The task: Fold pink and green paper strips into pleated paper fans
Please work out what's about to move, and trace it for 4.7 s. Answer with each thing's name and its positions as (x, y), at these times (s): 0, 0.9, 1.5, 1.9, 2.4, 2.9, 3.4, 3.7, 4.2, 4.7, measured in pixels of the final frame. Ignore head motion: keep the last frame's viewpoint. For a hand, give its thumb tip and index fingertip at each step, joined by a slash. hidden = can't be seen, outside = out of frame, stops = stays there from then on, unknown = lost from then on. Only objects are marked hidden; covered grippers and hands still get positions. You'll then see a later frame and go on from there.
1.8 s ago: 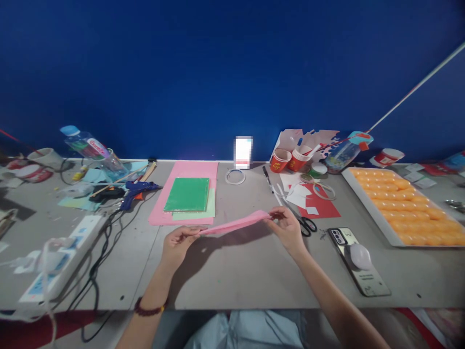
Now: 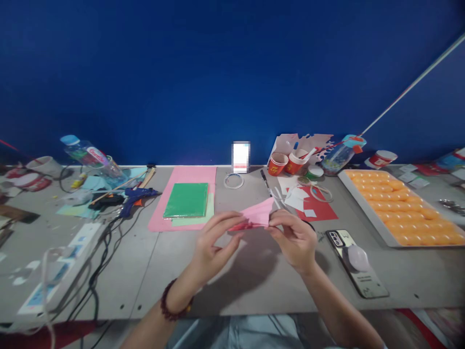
pink pleated paper with green ends: (254, 215) (249, 229) (242, 242) (243, 239) (246, 231) (249, 219) (251, 216) (247, 221) (247, 226) (248, 227)
left hand: (237, 234)/(243, 220) (248, 231)/(257, 229) (254, 222)/(256, 222) (250, 230)/(253, 230) (250, 236)/(253, 228) (226, 226)/(226, 220) (220, 218)/(218, 221) (218, 215)/(213, 222) (222, 220)/(219, 220) (220, 224)/(220, 227)
right hand: (268, 227)/(268, 227) (260, 226)/(257, 223) (257, 222)/(255, 221) (269, 216)/(269, 214) (272, 211)/(271, 213) (283, 205)/(283, 207) (284, 205)/(284, 207) (278, 207)/(279, 209) (269, 214)/(271, 213) (271, 215)/(268, 216)

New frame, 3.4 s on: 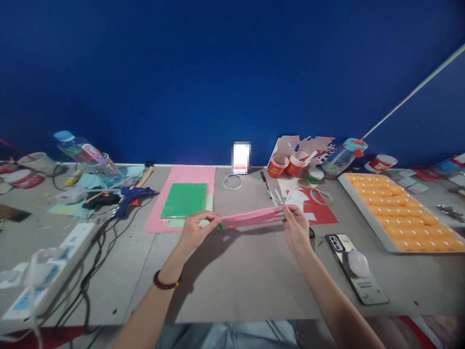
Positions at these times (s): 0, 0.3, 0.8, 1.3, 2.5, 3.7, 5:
pink pleated paper with green ends: (251, 218) (247, 224) (247, 228) stops
left hand: (219, 220)/(217, 223) (218, 217)/(212, 223) (222, 222)/(218, 222) (219, 226)/(219, 229) (228, 242)/(232, 226) (236, 242)/(238, 224) (226, 228)/(231, 221)
right hand: (286, 208)/(285, 210) (279, 210)/(279, 211) (269, 216)/(271, 215) (271, 217)/(268, 219) (261, 234)/(260, 220) (256, 237)/(251, 222) (273, 217)/(267, 211)

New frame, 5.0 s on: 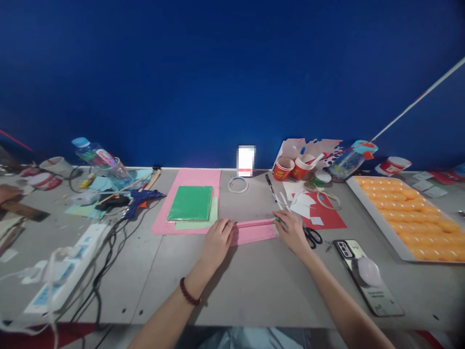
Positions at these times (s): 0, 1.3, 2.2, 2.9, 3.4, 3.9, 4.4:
left hand: (231, 231)/(236, 224) (223, 227)/(229, 227) (239, 234)/(241, 234) (243, 240)/(245, 243) (244, 243)/(250, 240) (240, 238)/(244, 237) (243, 239)/(246, 238)
right hand: (278, 220)/(272, 215) (280, 225)/(277, 225) (272, 229)/(271, 230) (270, 238)/(262, 237) (266, 239)/(259, 239) (269, 242)/(266, 231) (270, 237)/(268, 237)

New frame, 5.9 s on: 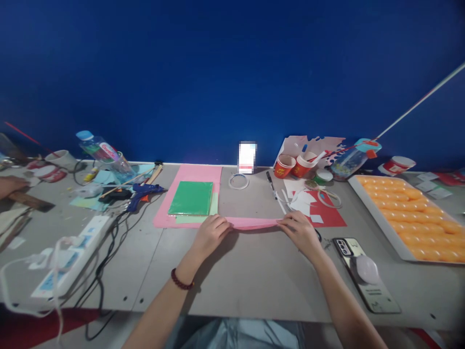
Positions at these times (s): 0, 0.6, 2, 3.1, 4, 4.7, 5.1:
pink pleated paper with green ends: (252, 224) (252, 232) (252, 228) (252, 227) (254, 228) (255, 233) (255, 235)
left hand: (231, 228)/(231, 228) (226, 238)/(230, 241) (228, 229)/(229, 231) (229, 229)/(229, 230) (227, 218)/(229, 218) (227, 228)/(233, 220) (227, 230)/(229, 225)
right hand: (280, 223)/(278, 224) (278, 238)/(278, 243) (274, 230)/(279, 236) (274, 231)/(280, 235) (277, 227)/(282, 231) (278, 232)/(283, 235) (278, 234)/(282, 236)

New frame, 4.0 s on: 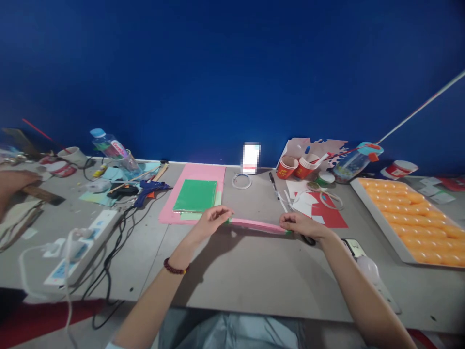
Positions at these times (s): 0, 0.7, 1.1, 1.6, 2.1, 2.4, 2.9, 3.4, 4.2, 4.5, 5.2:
pink pleated paper with green ends: (256, 226) (258, 230) (258, 232) (258, 231) (258, 232) (257, 231) (251, 224) (249, 224) (247, 226) (247, 228) (245, 234)
left hand: (231, 215)/(232, 216) (232, 224)/(237, 216) (232, 226)/(233, 222) (229, 223)/(232, 223) (234, 225)/(233, 221) (235, 225)/(231, 224) (223, 219)/(219, 220) (218, 218)/(215, 218) (217, 218)/(209, 226) (219, 219)/(211, 227) (225, 228)/(225, 218)
right hand: (279, 226)/(284, 230) (281, 231)/(285, 234) (281, 232)/(284, 235) (280, 227)/(280, 231) (280, 226)/(281, 229) (281, 221)/(281, 228) (280, 223)/(276, 212) (278, 219)/(276, 216) (277, 216)/(276, 220) (275, 217)/(277, 223) (274, 220)/(275, 225)

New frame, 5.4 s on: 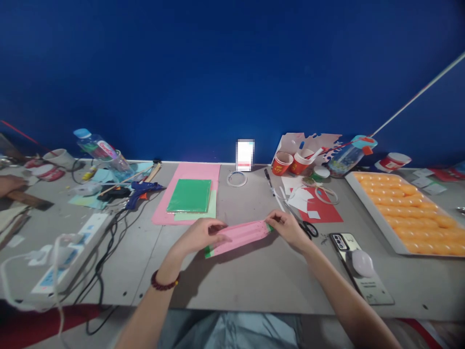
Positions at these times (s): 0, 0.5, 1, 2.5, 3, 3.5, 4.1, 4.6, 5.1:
pink pleated paper with green ends: (239, 237) (240, 233) (240, 231) (241, 229) (243, 228) (240, 232) (242, 231) (245, 232) (247, 232)
left hand: (227, 240)/(228, 229) (231, 230)/(230, 233) (229, 229)/(229, 233) (232, 223)/(233, 230) (235, 224)/(233, 231) (237, 227)/(239, 230) (240, 226)/(242, 227) (242, 230)/(242, 234) (246, 233)/(246, 235)
right hand: (266, 219)/(267, 224) (265, 218)/(268, 224) (265, 218)/(266, 224) (264, 219)/(265, 225) (262, 228)/(262, 218) (261, 223)/(262, 225) (259, 225)/(261, 228) (256, 232)/(253, 222) (254, 230)/(254, 232)

